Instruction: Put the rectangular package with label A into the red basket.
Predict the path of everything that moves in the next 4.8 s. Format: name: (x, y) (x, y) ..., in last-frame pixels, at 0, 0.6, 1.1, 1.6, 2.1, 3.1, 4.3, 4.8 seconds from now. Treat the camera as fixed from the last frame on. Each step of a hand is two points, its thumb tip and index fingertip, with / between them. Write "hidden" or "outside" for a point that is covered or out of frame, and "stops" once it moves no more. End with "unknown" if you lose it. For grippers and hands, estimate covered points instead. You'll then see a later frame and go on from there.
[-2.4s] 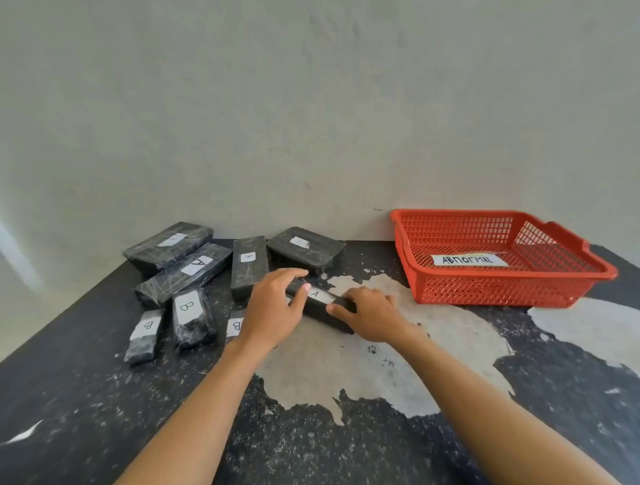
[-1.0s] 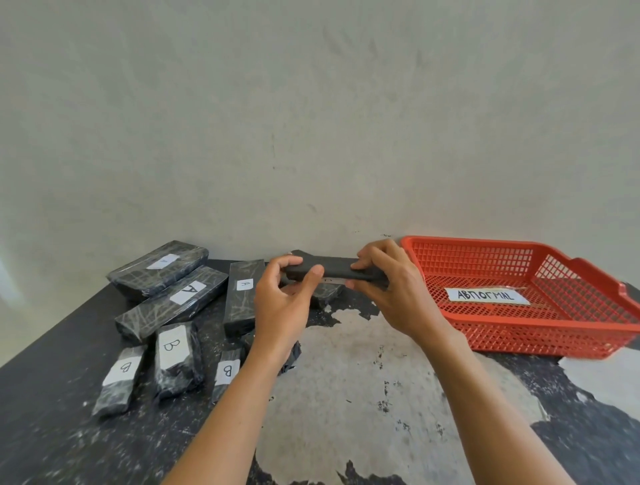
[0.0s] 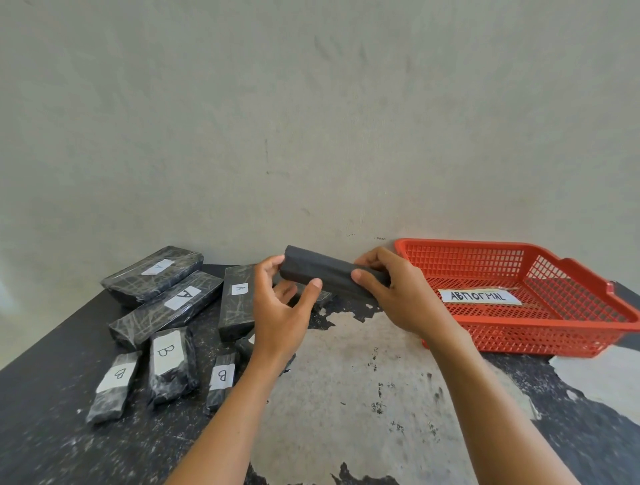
slim black package labeled A: (332, 273) (333, 281) (330, 280) (327, 270) (333, 260) (330, 279) (337, 272) (365, 293)
left hand: (319, 279)/(289, 256) (318, 280)/(290, 270) (310, 290)/(289, 272) (323, 284)/(299, 264) (309, 283)/(315, 272) (293, 286)/(286, 266) (322, 310)/(310, 277) (327, 285)/(318, 257)
right hand: (356, 269)/(356, 266) (349, 301)/(353, 272) (350, 291)/(351, 282) (346, 281)/(342, 262) (335, 279)/(331, 256) (355, 285)/(359, 273) (352, 273)/(341, 266) (368, 303)/(374, 282)

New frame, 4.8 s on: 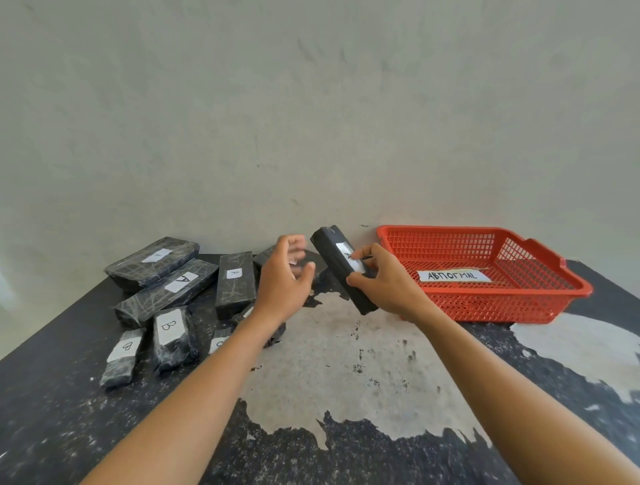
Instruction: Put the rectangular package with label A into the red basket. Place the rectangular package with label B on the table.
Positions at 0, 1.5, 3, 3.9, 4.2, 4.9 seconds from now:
slim black package labeled A: (345, 268) (410, 251) stops
wide black package labeled B: (278, 260) (278, 260) (303, 253) (304, 245) (300, 243) (303, 236)
left hand: (312, 263)/(304, 238) (325, 252)/(323, 239) (285, 263)/(268, 239) (289, 255)/(273, 244) (281, 250)/(265, 234) (285, 261)/(264, 250)
right hand: (348, 277)/(353, 259) (388, 225)/(391, 211) (329, 241)/(346, 239) (322, 254)/(338, 239) (314, 263)/(331, 239) (318, 256)/(330, 225)

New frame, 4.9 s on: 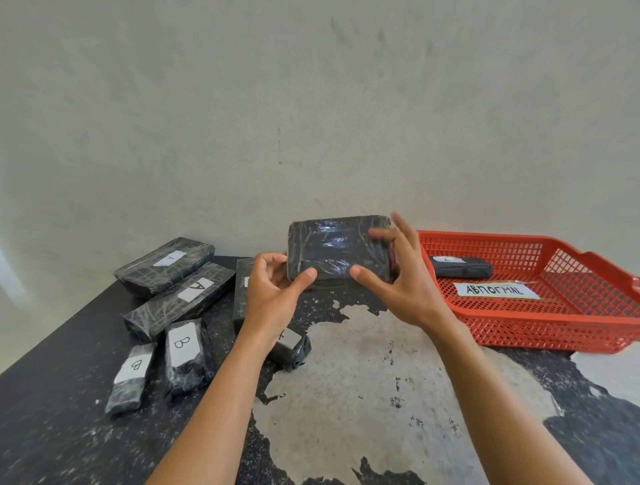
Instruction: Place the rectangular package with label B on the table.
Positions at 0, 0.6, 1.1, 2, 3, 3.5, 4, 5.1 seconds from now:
wide black package labeled B: (339, 249) (340, 263) (334, 267) (312, 263) (334, 254) (337, 258) (326, 268) (331, 265)
left hand: (313, 274)/(289, 260) (322, 281)/(295, 248) (324, 266)/(289, 259) (326, 272)/(292, 243) (314, 272)/(311, 249) (303, 261)/(298, 228) (295, 270)/(282, 249) (297, 277)/(301, 253)
right hand: (354, 271)/(366, 235) (365, 258)/(384, 247) (348, 283)/(363, 255) (338, 275)/(331, 244) (346, 271)/(348, 261) (355, 279)/(356, 256) (354, 291)/(354, 260) (367, 273)/(360, 260)

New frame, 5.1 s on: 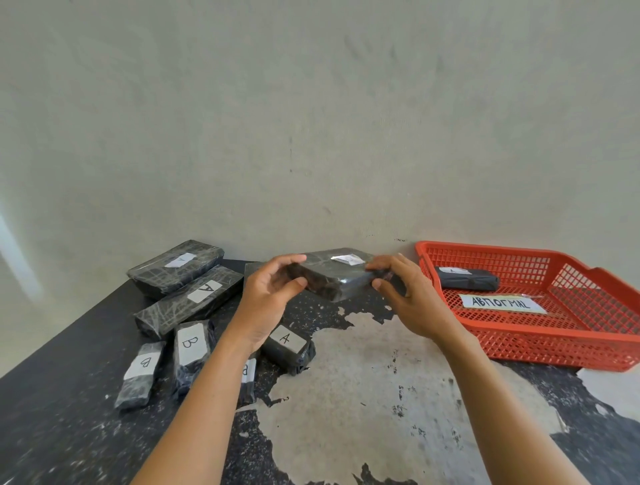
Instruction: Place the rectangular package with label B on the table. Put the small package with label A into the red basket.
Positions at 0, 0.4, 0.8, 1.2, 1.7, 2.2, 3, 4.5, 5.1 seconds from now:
wide black package labeled B: (338, 272) (335, 269) (340, 262) (352, 274) (357, 304) (361, 284) (365, 271) stops
small black package labeled A: (287, 346) (287, 346) (287, 346) (287, 346) (287, 346) (287, 346) (287, 348) (341, 289) (350, 289)
left hand: (305, 283)/(309, 259) (324, 288)/(325, 266) (320, 287)/(318, 272) (309, 292)/(319, 262) (330, 298)/(332, 296) (336, 296)/(336, 285) (273, 299)/(286, 293) (327, 286)/(313, 277) (336, 291)/(326, 273)
right hand: (373, 281)/(366, 268) (344, 292)/(344, 275) (354, 293)/(350, 274) (360, 307)/(367, 281) (376, 331)/(377, 298) (377, 304)/(367, 286) (280, 342)/(305, 337) (346, 293)/(358, 263) (360, 285)/(358, 274)

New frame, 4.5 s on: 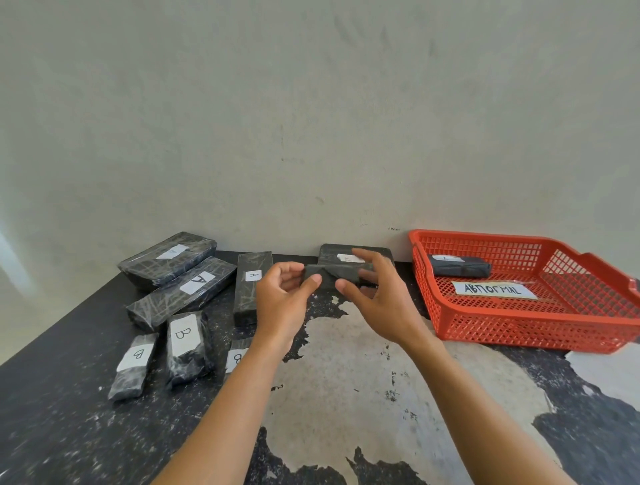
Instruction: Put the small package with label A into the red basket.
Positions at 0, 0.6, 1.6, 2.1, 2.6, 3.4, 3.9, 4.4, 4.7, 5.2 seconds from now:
small black package labeled A: (333, 277) (342, 278) (348, 281) (346, 285) (347, 272) (344, 283) (347, 284) (347, 266) (365, 271) (462, 244)
left hand: (320, 276)/(305, 267) (329, 280)/(318, 262) (331, 283)/(323, 275) (325, 288)/(332, 273) (333, 283)/(335, 267) (328, 284)/(329, 277) (321, 290)/(329, 261) (328, 285)/(330, 273) (353, 295)/(346, 276) (408, 255)/(413, 246)
right hand: (338, 282)/(350, 252) (352, 273)/(351, 263) (351, 283)/(354, 274) (359, 287)/(356, 279) (351, 288)/(347, 275) (346, 295)/(346, 275) (360, 282)/(353, 273) (366, 272)/(369, 251) (370, 269)/(375, 255) (457, 249)/(463, 229)

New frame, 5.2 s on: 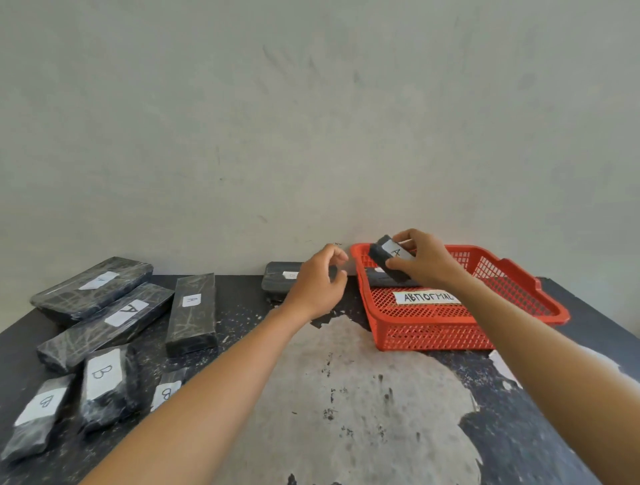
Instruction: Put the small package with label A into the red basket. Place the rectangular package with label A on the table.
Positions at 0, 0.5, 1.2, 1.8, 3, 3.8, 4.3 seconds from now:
small black package labeled A: (392, 257) (385, 285) stops
flat rectangular black package labeled A: (192, 312) (192, 312) (192, 312) (192, 312) (259, 289) (270, 288) (268, 287)
left hand: (342, 270)/(347, 261) (331, 285)/(333, 277) (298, 295)/(298, 286) (159, 312)/(171, 297) (234, 295)/(205, 263) (249, 300)/(219, 270) (246, 295)/(217, 274)
right hand: (389, 261)/(395, 242) (389, 293)/(373, 278) (352, 253)/(350, 240) (189, 326)/(226, 324) (286, 325)/(297, 268) (295, 280)/(309, 264) (290, 291)/(304, 271)

